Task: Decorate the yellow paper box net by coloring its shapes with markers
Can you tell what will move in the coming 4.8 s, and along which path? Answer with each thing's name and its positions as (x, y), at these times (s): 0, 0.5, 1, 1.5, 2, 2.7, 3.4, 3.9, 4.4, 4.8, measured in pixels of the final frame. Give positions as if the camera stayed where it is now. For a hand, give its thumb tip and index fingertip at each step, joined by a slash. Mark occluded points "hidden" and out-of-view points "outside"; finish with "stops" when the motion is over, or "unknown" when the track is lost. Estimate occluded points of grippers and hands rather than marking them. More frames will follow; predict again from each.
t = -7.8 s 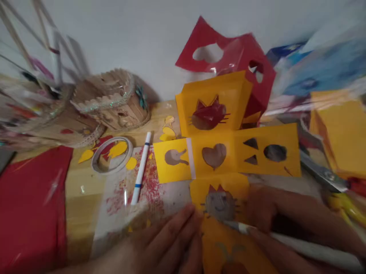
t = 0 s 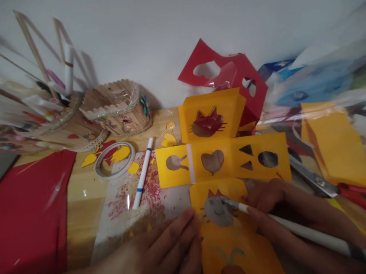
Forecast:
white marker with gray tip and band: (295, 228) (303, 232) (304, 231) (304, 232) (311, 240) (316, 243) (314, 242) (314, 243) stops
right hand: (245, 207)/(262, 220) (246, 207)/(263, 224) (246, 205)/(259, 221) (247, 207)/(264, 224) (246, 211)/(269, 229) (251, 215)/(278, 235) (249, 215)/(276, 235) (250, 216)/(279, 237) (251, 217)/(280, 238) (258, 220)/(286, 242)

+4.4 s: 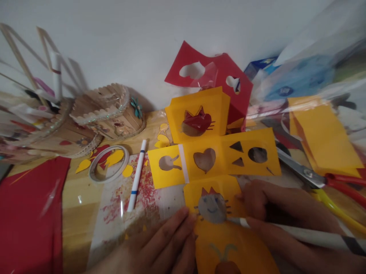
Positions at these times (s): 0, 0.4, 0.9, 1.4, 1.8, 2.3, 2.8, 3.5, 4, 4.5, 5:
white marker with gray tip and band: (300, 234) (299, 234) (300, 229) (296, 220) (298, 224) (294, 219) (288, 220) (291, 219) (291, 219) (292, 222) (297, 226)
right hand: (241, 211)/(268, 229) (247, 213)/(274, 233) (247, 207)/(270, 227) (244, 199)/(263, 218) (243, 197)/(261, 217) (240, 195)/(259, 210) (235, 198)/(251, 211) (240, 195)/(260, 210) (238, 199)/(256, 212) (237, 202)/(253, 216) (237, 202)/(255, 217)

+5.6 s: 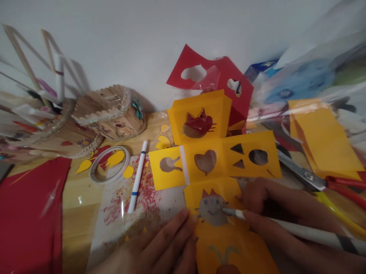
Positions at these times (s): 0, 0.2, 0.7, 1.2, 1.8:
white marker with gray tip and band: (295, 229) (302, 234) (300, 235) (299, 231) (298, 227)
right hand: (240, 208)/(263, 227) (241, 209)/(267, 229) (241, 209)/(268, 229) (242, 203)/(263, 223) (240, 200)/(259, 218)

